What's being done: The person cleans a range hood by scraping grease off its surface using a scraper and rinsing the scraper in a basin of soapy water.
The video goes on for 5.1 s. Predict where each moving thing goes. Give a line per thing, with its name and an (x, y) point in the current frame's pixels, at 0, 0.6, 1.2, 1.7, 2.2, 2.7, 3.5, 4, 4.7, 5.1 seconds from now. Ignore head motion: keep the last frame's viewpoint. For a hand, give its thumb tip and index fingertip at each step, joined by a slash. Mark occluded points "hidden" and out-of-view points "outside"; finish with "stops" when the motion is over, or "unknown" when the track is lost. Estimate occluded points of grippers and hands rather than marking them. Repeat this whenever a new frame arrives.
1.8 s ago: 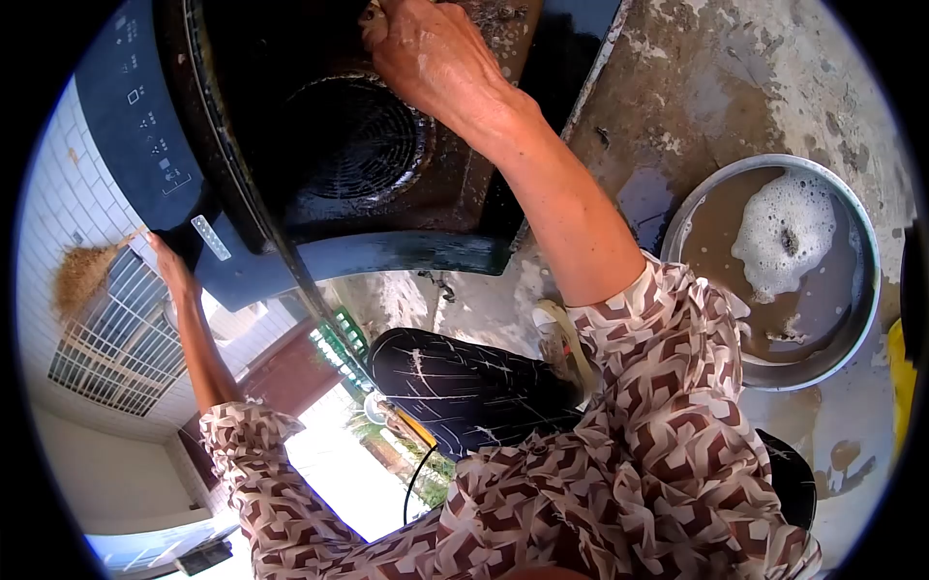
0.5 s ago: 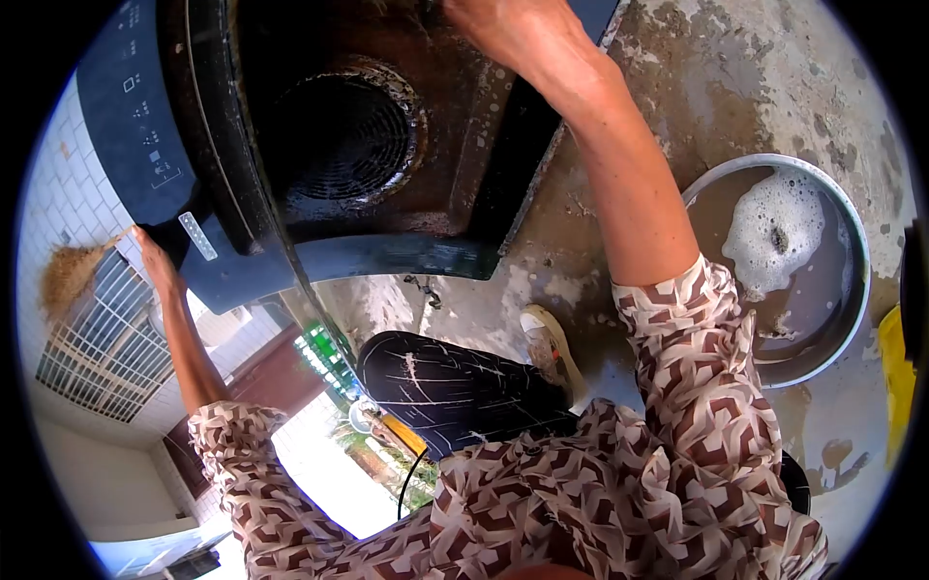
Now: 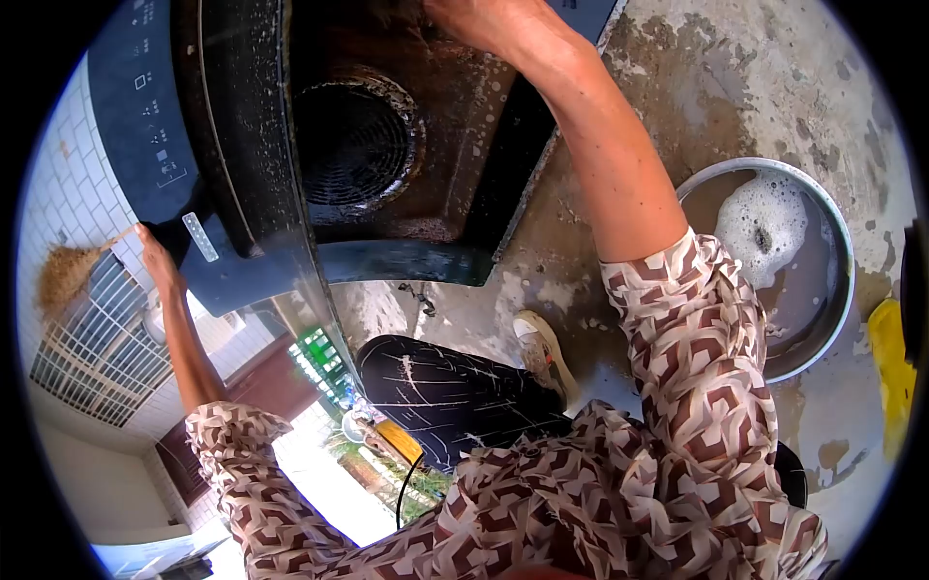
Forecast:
metal scraper with wooden handle: hidden (488, 48) (431, 192) (431, 202) (429, 203) (435, 205) (434, 207) (429, 200) (438, 174) (436, 195)
left hand: (136, 227)/(148, 221) (137, 218)/(154, 212) (139, 206)/(155, 196) (141, 204)/(150, 196) (142, 207)/(145, 195) (152, 231)/(150, 217) (153, 224)/(149, 212) (152, 220)/(144, 205) (154, 215)/(145, 202) (152, 223)/(142, 209)
right hand: (423, 1)/(440, 4) (479, 67)/(476, 42) (438, 218)/(449, 181) (438, 252)/(451, 204) (432, 253)/(447, 204) (429, 250)/(445, 204) (439, 251)/(453, 207) (432, 242)/(447, 194) (434, 218)/(451, 172) (435, 234)/(452, 186)

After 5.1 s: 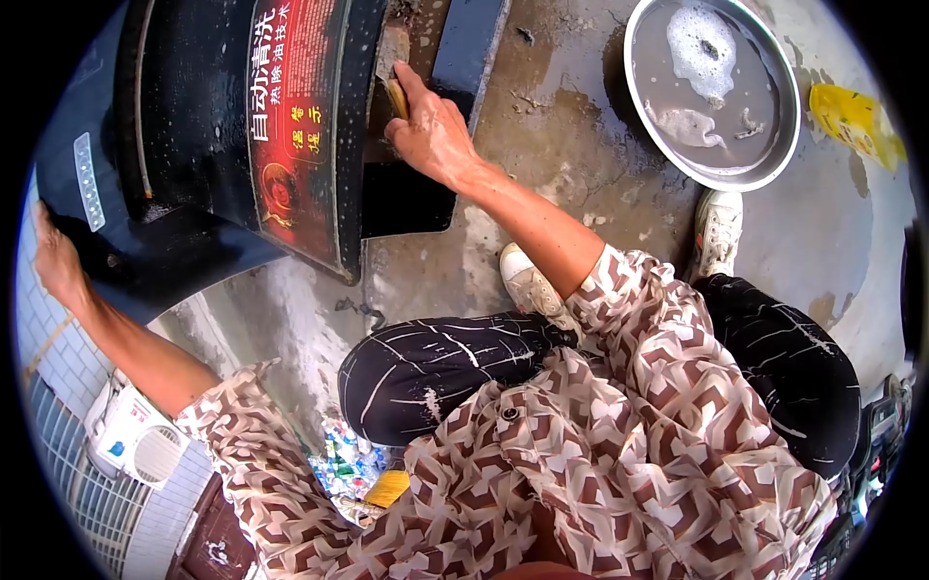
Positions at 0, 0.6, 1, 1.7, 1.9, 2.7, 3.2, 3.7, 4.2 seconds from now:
metal scraper with wooden handle: (392, 72) (405, 22) (402, 42) (395, 51) (398, 55) (391, 21) (395, 44) (390, 26) (400, 32)
right hand: (394, 122)/(408, 62) (408, 67)/(425, 16) (410, 87)/(417, 31) (403, 96)/(402, 43) (406, 106)/(410, 48) (399, 68)/(400, 27) (407, 89)/(403, 34) (394, 64)/(392, 21) (402, 64)/(400, 14)

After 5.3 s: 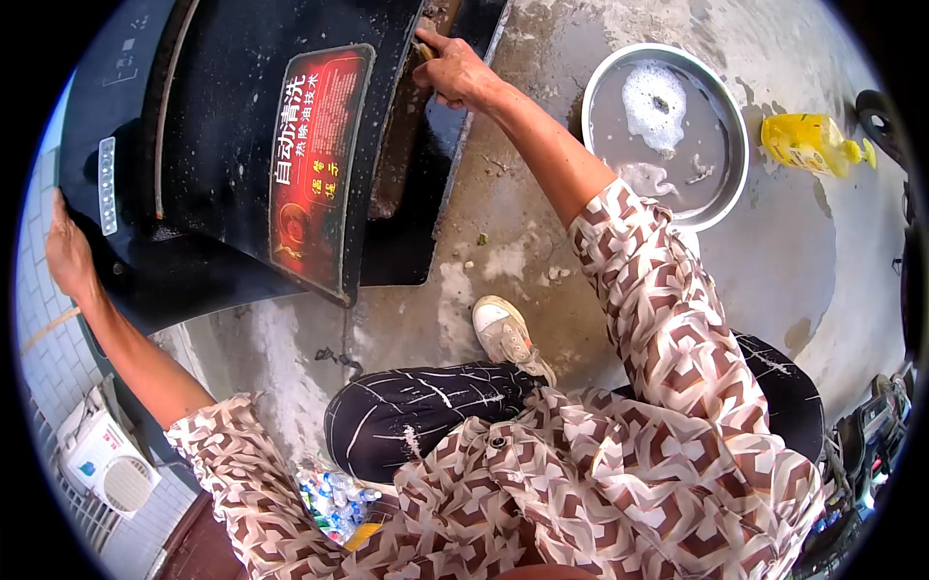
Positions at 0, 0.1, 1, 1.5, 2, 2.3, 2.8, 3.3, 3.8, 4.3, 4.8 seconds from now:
metal scraper with wooden handle: (422, 46) (423, 60) (602, 113) (648, 112) (627, 106) (619, 100) (618, 84) (625, 76) (648, 48) (606, 47) (429, 78)
left hand: (60, 204)/(62, 198) (57, 206)/(60, 199) (403, 78)/(398, 43) (432, 26)/(446, 1) (420, 53)/(428, 30) (401, 70)/(413, 52) (424, 43)/(426, 16) (404, 86)/(406, 79) (461, 67)/(485, 39) (496, 119)/(501, 98) (427, 159)/(425, 130)
right hand: (419, 76)/(418, 40) (429, 89)/(413, 54) (673, 155)/(631, 101) (701, 167)/(678, 113) (685, 164)/(661, 109) (673, 161)/(653, 103) (667, 145)/(652, 97) (673, 138)/(659, 98) (675, 109)/(668, 84) (635, 96)/(629, 53) (427, 100)/(421, 73)

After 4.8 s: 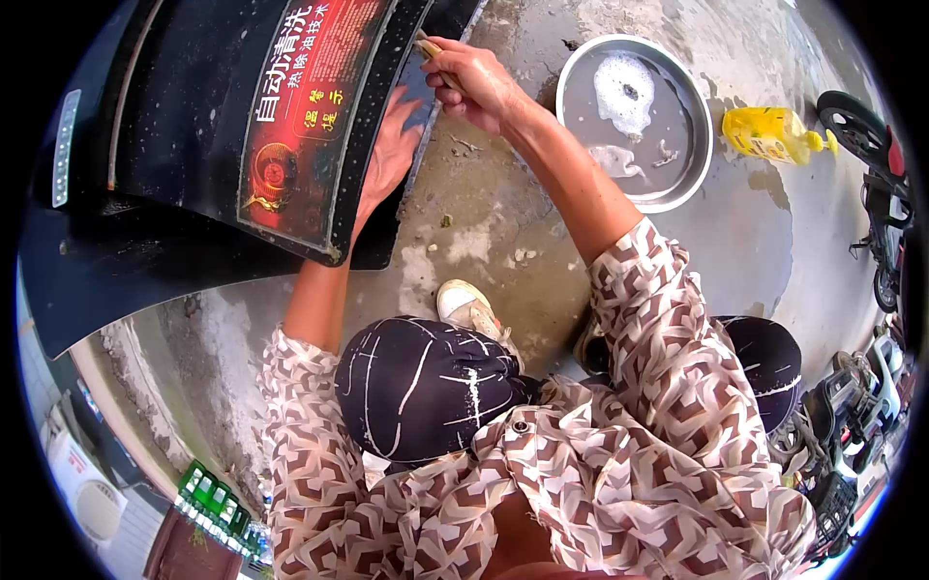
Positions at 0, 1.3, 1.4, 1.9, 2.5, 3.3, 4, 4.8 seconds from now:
metal scraper with wooden handle: (427, 48) (367, 27) (353, 67) (356, 64) (359, 70) (370, 38) (373, 29) (386, 18)
left hand: (409, 132)/(408, 102) (387, 212)/(369, 186) (352, 136)/(357, 139) (354, 88)/(379, 92) (361, 81)/(375, 85) (370, 50)/(377, 52) (370, 37)/(377, 40) (386, 30)/(381, 37)
right hand: (425, 67)/(415, 43) (356, 76)/(379, 34) (352, 112)/(369, 64) (359, 91)/(367, 62) (366, 93)/(371, 68) (374, 66)/(377, 44) (375, 55)/(377, 28) (390, 38)/(388, 25)

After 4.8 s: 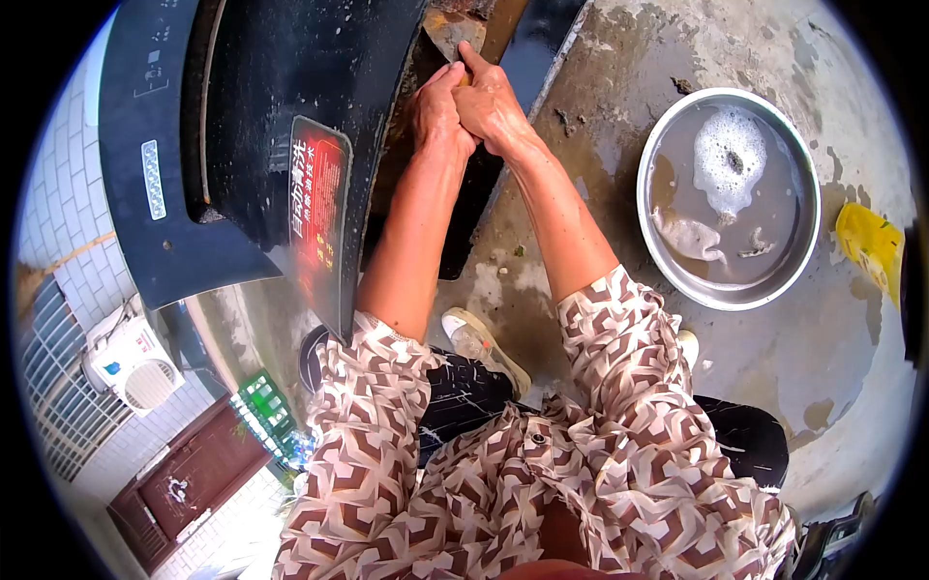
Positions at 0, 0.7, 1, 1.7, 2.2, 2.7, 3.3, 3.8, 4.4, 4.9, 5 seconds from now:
metal scraper with wooden handle: (457, 49) (469, 44) (474, 38) (476, 50) (474, 40) (476, 31) (489, 20) (455, 97) (442, 108) (439, 77) (442, 75)
left hand: (457, 65)/(461, 64) (476, 61)/(481, 61) (481, 49)/(490, 47) (488, 63)/(498, 62) (478, 57)/(496, 54) (482, 43)/(492, 42) (492, 28)/(502, 31) (461, 103)/(476, 104) (448, 99)/(456, 114) (450, 75)/(441, 84) (452, 66)/(440, 78)
right hand: (456, 80)/(463, 55) (477, 83)/(479, 45) (488, 73)/(480, 37) (495, 86)/(482, 48) (488, 80)/(479, 44) (484, 71)/(470, 35) (498, 57)/(484, 22) (467, 147)/(457, 94) (445, 155)/(459, 119) (436, 129)/(447, 92) (438, 121)/(449, 87)

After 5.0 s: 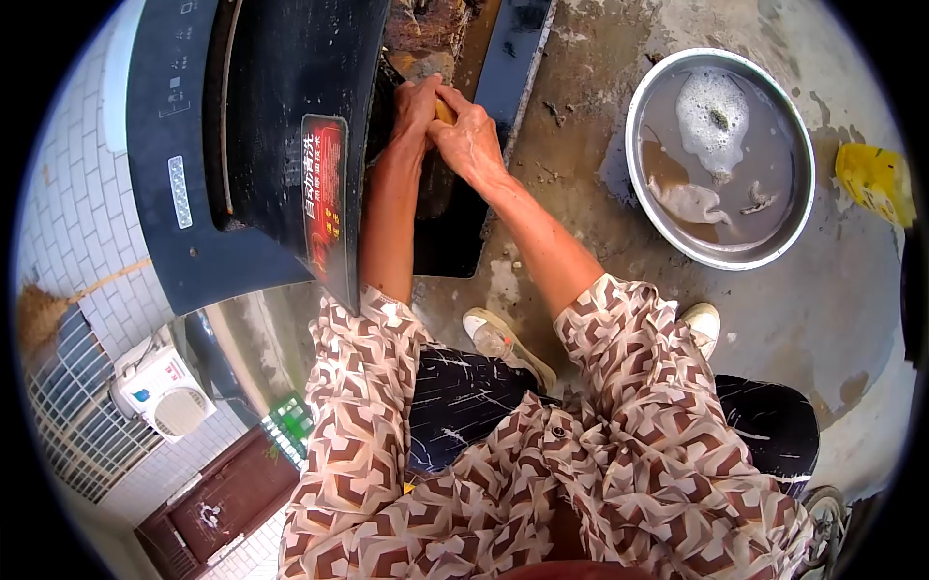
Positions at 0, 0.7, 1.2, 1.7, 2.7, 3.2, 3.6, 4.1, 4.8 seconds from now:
metal scraper with wooden handle: (430, 81) (437, 63) (439, 72) (448, 54) (425, 142) (414, 144) (415, 129) (414, 117) (413, 117)
left hand: (438, 73)/(431, 87) (445, 54)/(438, 68) (447, 62)/(439, 74) (455, 47)/(445, 60) (431, 133)/(428, 145) (418, 136)/(414, 151) (417, 123)/(418, 136) (418, 108)/(425, 126) (414, 111)/(413, 128)
right hand: (427, 119)/(436, 90) (435, 100)/(442, 71) (441, 107)/(446, 76) (445, 85)/(450, 63) (425, 192)/(436, 153) (419, 191)/(420, 149) (422, 173)/(425, 131) (423, 163)/(424, 129) (430, 165)/(422, 127)

